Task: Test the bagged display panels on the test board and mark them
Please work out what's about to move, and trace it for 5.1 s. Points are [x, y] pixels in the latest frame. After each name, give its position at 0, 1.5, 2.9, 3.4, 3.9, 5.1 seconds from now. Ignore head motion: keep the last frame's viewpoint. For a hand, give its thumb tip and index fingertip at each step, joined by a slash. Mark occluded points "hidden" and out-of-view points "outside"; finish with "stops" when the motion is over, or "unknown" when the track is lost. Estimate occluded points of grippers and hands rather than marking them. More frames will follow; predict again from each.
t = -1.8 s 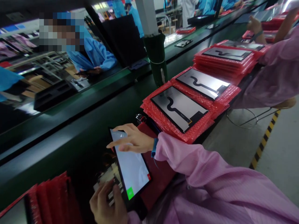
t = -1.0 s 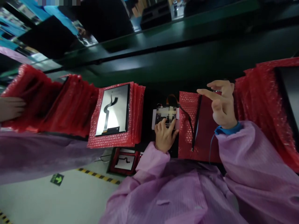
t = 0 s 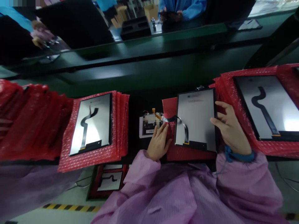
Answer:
display panel with black flex cable: [196, 119] [187, 120] [186, 124] [187, 127] [186, 129] [155, 118]
red bubble-wrap bag: [189, 131] [189, 131] [182, 134] [184, 138] [184, 137] [145, 136]
left hand: [169, 138]/[169, 124] [164, 118]/[165, 123] [180, 144]/[172, 127] [169, 135]/[163, 127] [175, 140]/[168, 131] [132, 134]/[132, 129]
right hand: [209, 118]/[214, 104] [168, 120]/[170, 124] [191, 93]/[192, 94] [190, 92]/[192, 98] [186, 101]/[185, 103] [202, 94]/[197, 82]

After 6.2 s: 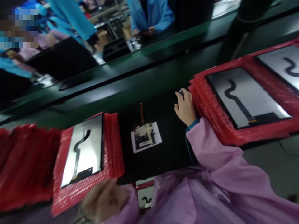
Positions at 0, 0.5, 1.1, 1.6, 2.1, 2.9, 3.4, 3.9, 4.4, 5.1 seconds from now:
display panel with black flex cable: [246, 97] [246, 97] [246, 97] [246, 97] [246, 97] [197, 131] [182, 133] [177, 135] stops
red bubble-wrap bag: [243, 104] [243, 104] [243, 104] [243, 104] [241, 107] [193, 136] [179, 138] [176, 138] stops
blue marker pen: hidden hidden hidden hidden [195, 113] [195, 113] [195, 113] [195, 113] [193, 110] [200, 162]
right hand: [177, 104]/[176, 93] [181, 112]/[179, 99] [182, 102]/[182, 88] [184, 100]/[182, 89] [235, 136]/[237, 128] [229, 163]/[227, 153] [201, 146]/[202, 136] [197, 144]/[195, 140] [196, 120]/[198, 117] [194, 159]/[192, 164]

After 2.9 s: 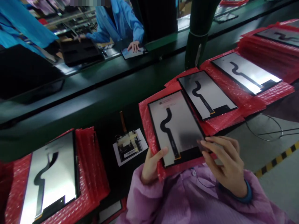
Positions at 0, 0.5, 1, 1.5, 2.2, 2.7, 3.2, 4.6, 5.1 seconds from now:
display panel with black flex cable: [177, 129] [166, 134] [162, 137] stops
red bubble-wrap bag: [173, 134] [164, 139] [161, 140] [159, 140] [160, 137] stops
blue marker pen: [175, 113] [175, 113] [175, 113] [173, 110] [182, 156] [180, 151] [187, 153] [204, 147] [186, 155]
blue pen cap: hidden hidden hidden hidden [169, 168] [152, 156] [152, 156] [172, 165] [169, 168]
left hand: [168, 146]/[166, 139] [154, 151]/[146, 144] [161, 161]/[147, 150] [161, 161]/[152, 150] [166, 171]/[167, 180] [151, 157]/[155, 158] [151, 156]/[155, 159] [172, 167]/[178, 164] [175, 170]/[173, 153]
right hand: [204, 150]/[200, 142] [184, 142]/[184, 133] [180, 141]/[178, 138] [177, 119]/[178, 116] [176, 155]/[176, 161] [166, 148]/[171, 153] [173, 149]/[177, 154] [196, 146]/[191, 159] [175, 153]/[167, 154]

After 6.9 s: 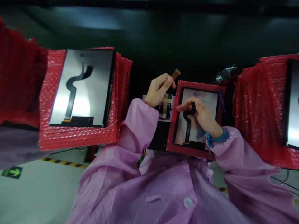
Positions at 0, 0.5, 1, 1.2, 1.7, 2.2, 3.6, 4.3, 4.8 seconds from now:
orange test ribbon cable: [174, 76] [179, 91] [179, 104] [178, 106] [179, 105] [179, 106] hidden hidden hidden
left hand: [173, 75]/[173, 87] [177, 91]/[178, 95] [177, 102]/[175, 107] [177, 103]/[174, 108] [177, 104]/[174, 109] stops
right hand: [195, 98]/[183, 108] [193, 110]/[186, 120] [185, 108]/[186, 114] [184, 110]/[185, 114] [184, 111]/[185, 115] [184, 111]/[185, 116] [184, 111]/[184, 114] [183, 110]/[182, 114] [182, 109]/[181, 113]

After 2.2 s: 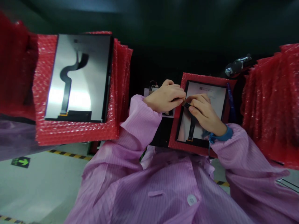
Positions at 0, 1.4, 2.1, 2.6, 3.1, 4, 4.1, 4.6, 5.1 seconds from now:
orange test ribbon cable: [184, 101] hidden hidden hidden hidden [172, 92] stops
left hand: [182, 100]/[178, 105] [183, 101]/[178, 106] [183, 101]/[179, 105] [183, 101]/[180, 105] [185, 102]/[181, 105] [170, 115]/[170, 107] [172, 115]/[172, 105] [167, 113]/[172, 105] [184, 141]/[187, 127]
right hand: [189, 106]/[190, 112] [189, 106]/[189, 110] [187, 105]/[187, 110] [187, 105]/[186, 109] [187, 105]/[186, 110] [216, 132]/[216, 123] [216, 139]/[217, 130] [214, 141]/[220, 128] [229, 142]/[226, 130]

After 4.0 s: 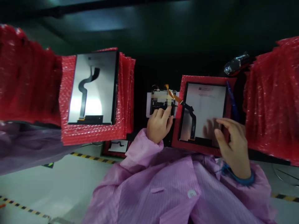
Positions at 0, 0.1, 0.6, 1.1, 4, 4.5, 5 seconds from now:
display panel with black flex cable: [203, 114] [203, 114] [203, 114] [206, 116] hidden [182, 96] [186, 97]
clear protective film: hidden hidden hidden hidden hidden [182, 96] [190, 95]
left hand: [172, 116]/[172, 108] [173, 116]/[174, 106] [168, 114]/[174, 106] [186, 140]/[188, 126] unknown
right hand: [217, 130]/[216, 122] [217, 137]/[219, 128] [216, 139]/[222, 126] [230, 140]/[227, 128] [176, 107]/[169, 93] [210, 120]/[203, 104] [261, 40]/[254, 45]

